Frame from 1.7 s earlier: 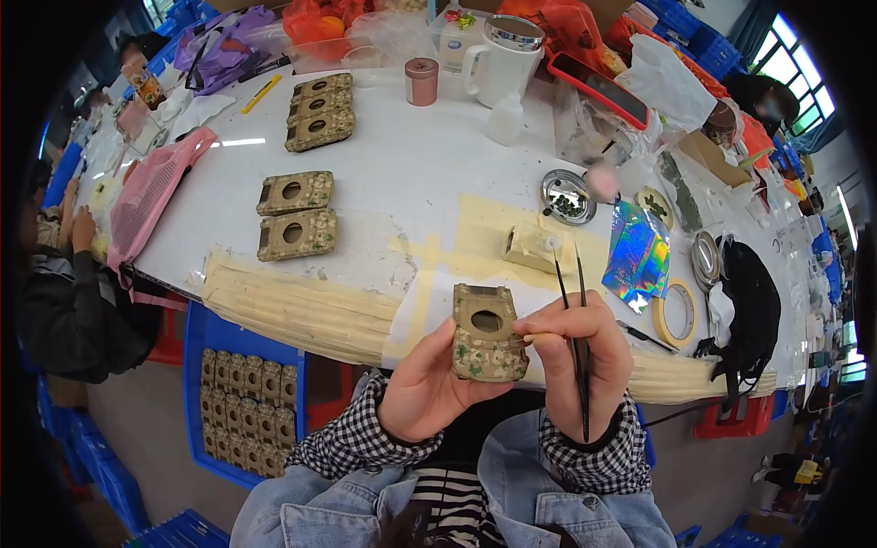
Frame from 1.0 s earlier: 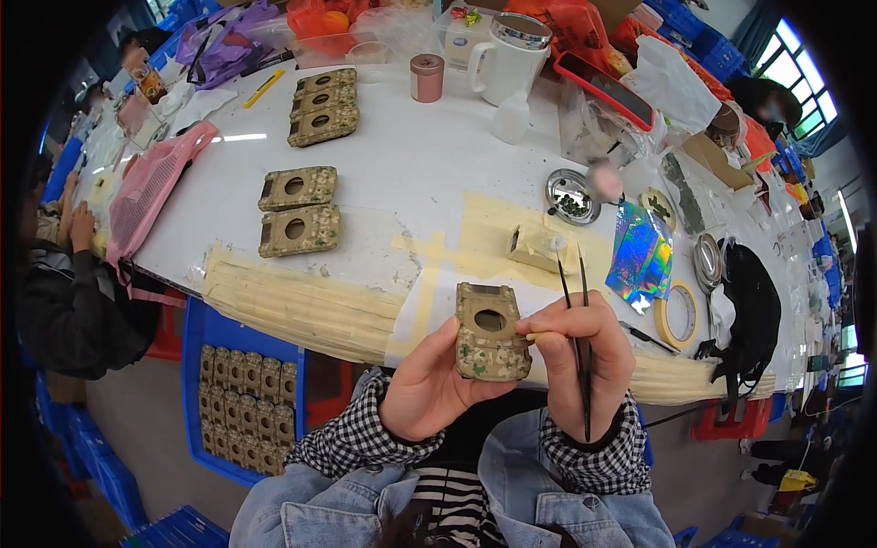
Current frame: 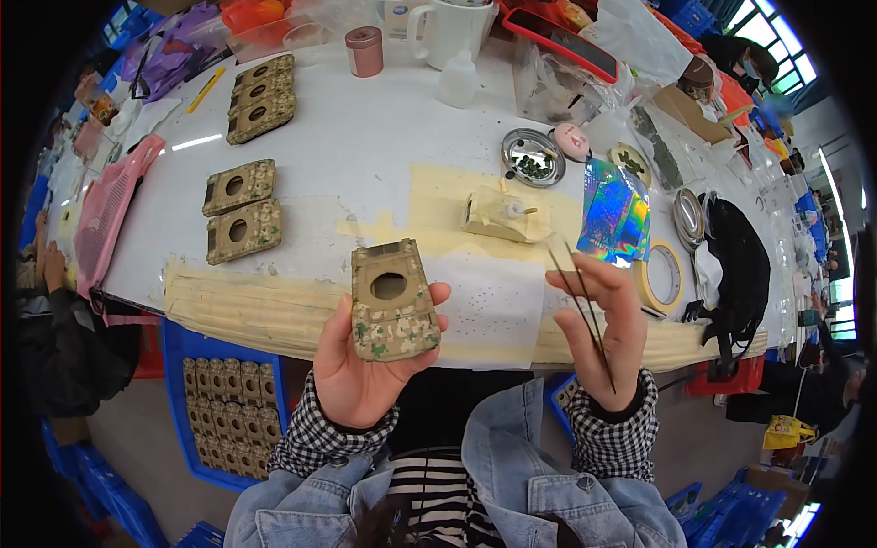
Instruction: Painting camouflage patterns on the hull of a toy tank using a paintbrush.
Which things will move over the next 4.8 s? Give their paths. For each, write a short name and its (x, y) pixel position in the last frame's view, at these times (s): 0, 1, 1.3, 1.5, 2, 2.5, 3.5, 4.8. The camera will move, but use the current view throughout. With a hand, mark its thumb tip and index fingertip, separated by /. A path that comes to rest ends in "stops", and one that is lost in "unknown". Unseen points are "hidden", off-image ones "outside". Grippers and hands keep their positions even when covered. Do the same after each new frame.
camouflage toy tank hull: (393, 300) (406, 303) (406, 303) (406, 303) (406, 303) hidden hidden (452, 307)
black tweezers: (585, 312) (560, 375) (553, 372) (553, 372) (556, 372) (574, 319) (572, 317) (571, 361)
right hand: (560, 307)/(574, 259) (520, 374)/(522, 343) (516, 372)/(518, 342) (515, 371)/(518, 342) (517, 372)/(520, 341) (547, 313)/(531, 315) (544, 313)/(528, 317) (514, 351)/(503, 329)

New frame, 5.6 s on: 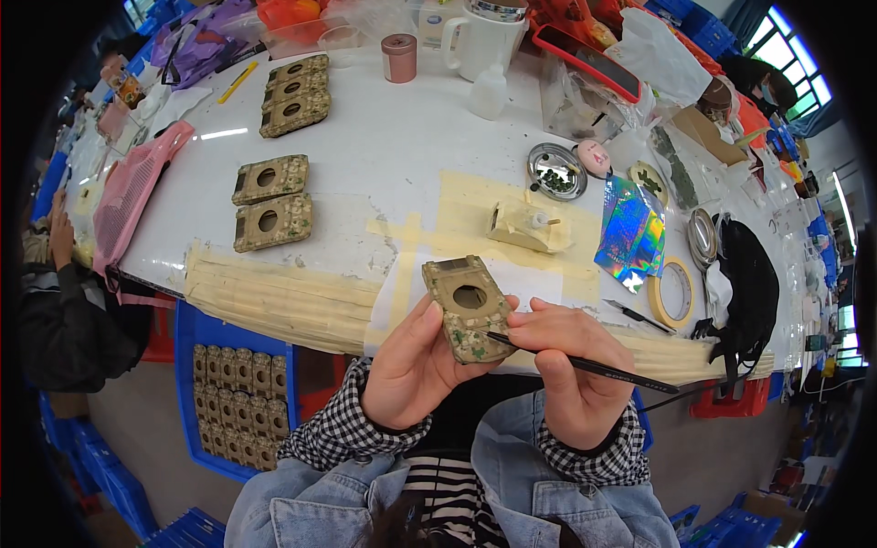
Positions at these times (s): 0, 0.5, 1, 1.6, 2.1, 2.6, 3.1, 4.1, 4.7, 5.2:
black tweezers: (581, 363) (581, 363) (580, 362) (590, 340) (584, 334) (582, 333) (627, 296) (612, 263) (638, 289) (586, 308)
thin needle applicator with beige grip: (552, 222) (552, 222) (552, 222) (552, 222) (552, 222) (552, 222) (552, 222) (552, 222) (586, 239) (529, 295)
right hand: (525, 354)/(522, 330) (524, 354)/(520, 330) (524, 354)/(520, 330) (537, 336)/(525, 317) (527, 332)/(516, 318) (528, 334)/(516, 314) (616, 288)/(596, 266) (588, 234)/(591, 219) (604, 247)/(612, 236) (538, 288)/(539, 283)

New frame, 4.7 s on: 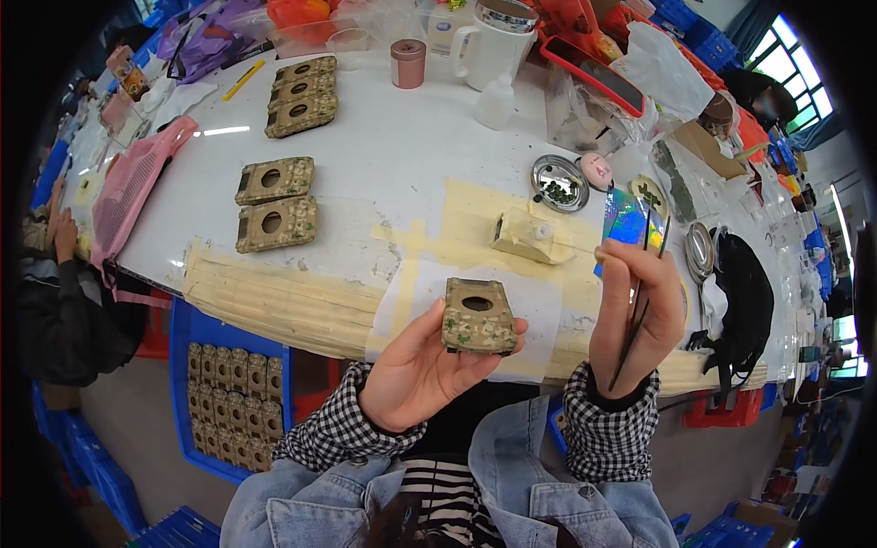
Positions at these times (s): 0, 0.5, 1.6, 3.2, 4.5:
camouflage toy tank hull: (478, 316) (481, 317) (453, 312) hidden hidden
black tweezers: (639, 301) (588, 319) (604, 257) (574, 331) (576, 332)
thin needle applicator with beige grip: (589, 252) (534, 306) (566, 222) (552, 234) (552, 234)
left hand: (432, 297)/(494, 296) (434, 296)/(496, 298) (401, 292)/(471, 280) unknown
right hand: (606, 260)/(614, 250) (542, 299)/(543, 294) (578, 225)/(588, 220) (545, 325)/(532, 325) (547, 326)/(535, 325)

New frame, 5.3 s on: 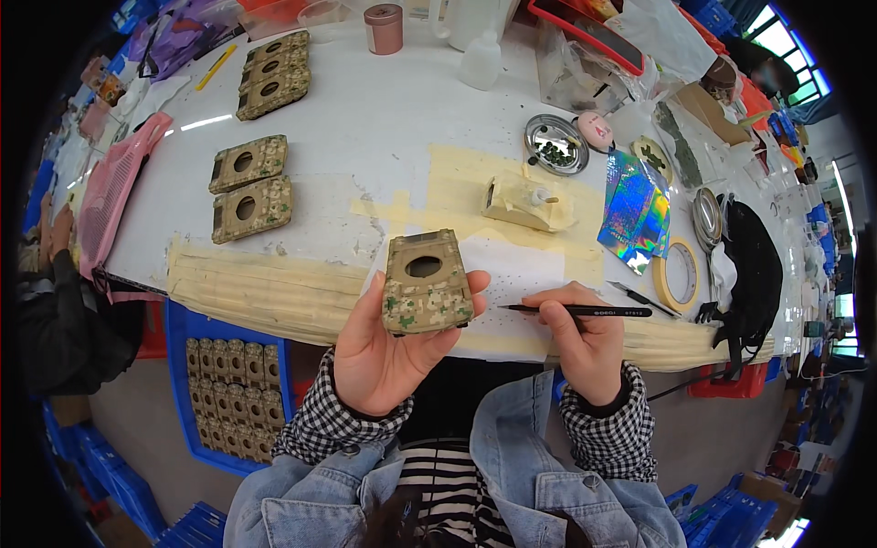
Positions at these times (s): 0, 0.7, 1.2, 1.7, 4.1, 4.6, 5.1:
black tweezers: (577, 310) (577, 309) (583, 307) (613, 326) (572, 310) (572, 311) hidden
right hand: (542, 307)/(532, 302) (543, 304)/(532, 300) (554, 301)/(538, 300) (579, 316)/(557, 300) (511, 308)/(497, 289) (512, 309)/(499, 288) unknown

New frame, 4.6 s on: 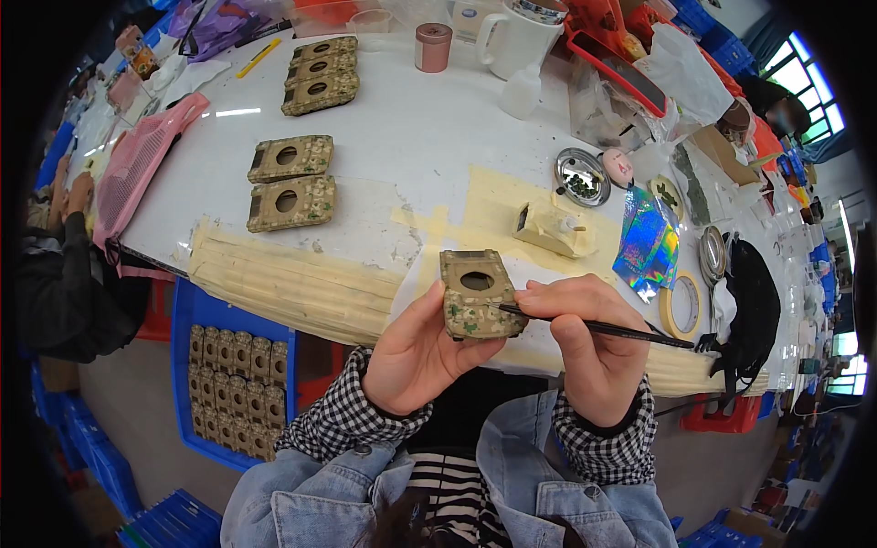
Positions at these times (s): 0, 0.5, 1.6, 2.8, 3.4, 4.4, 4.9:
camouflage toy tank hull: hidden (480, 293) (478, 293) (477, 292) hidden (475, 295) (462, 291)
black tweezers: (596, 326) hidden (649, 301) (626, 312) (598, 305) (641, 262) (644, 296)
thin needle applicator with beige grip: (580, 227) (580, 227) (580, 227) (573, 286) (547, 285) (606, 221) (577, 228)

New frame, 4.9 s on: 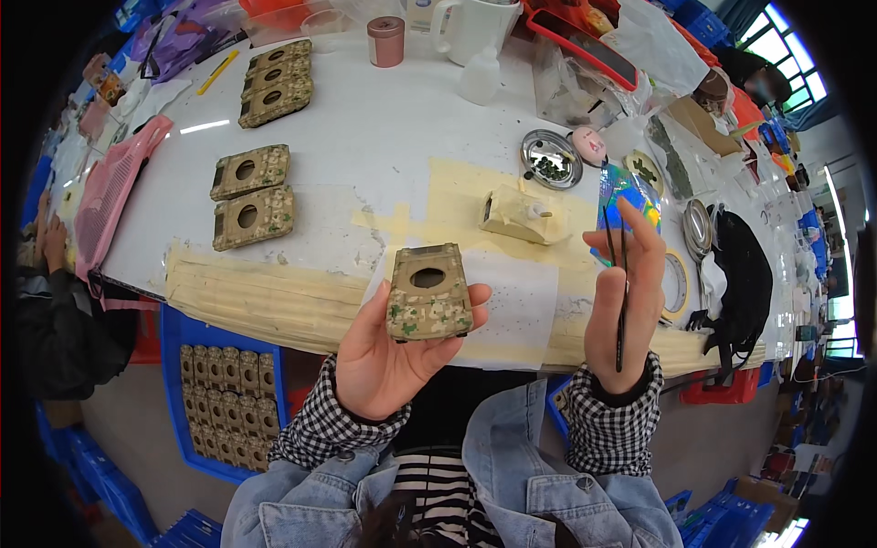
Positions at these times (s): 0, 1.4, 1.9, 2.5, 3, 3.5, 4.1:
camouflage toy tank hull: (429, 290) hidden hidden hidden (439, 304) (439, 317) (442, 328)
black tweezers: (621, 281) (565, 318) (569, 318) (567, 325) (592, 340) (573, 357) (593, 331)
right hand: (599, 257)/(620, 211) (537, 311)/(522, 311) (541, 312)/(526, 310) (538, 319)/(523, 318) (554, 327)/(552, 308) (523, 359)/(535, 313) (553, 335)/(547, 306)

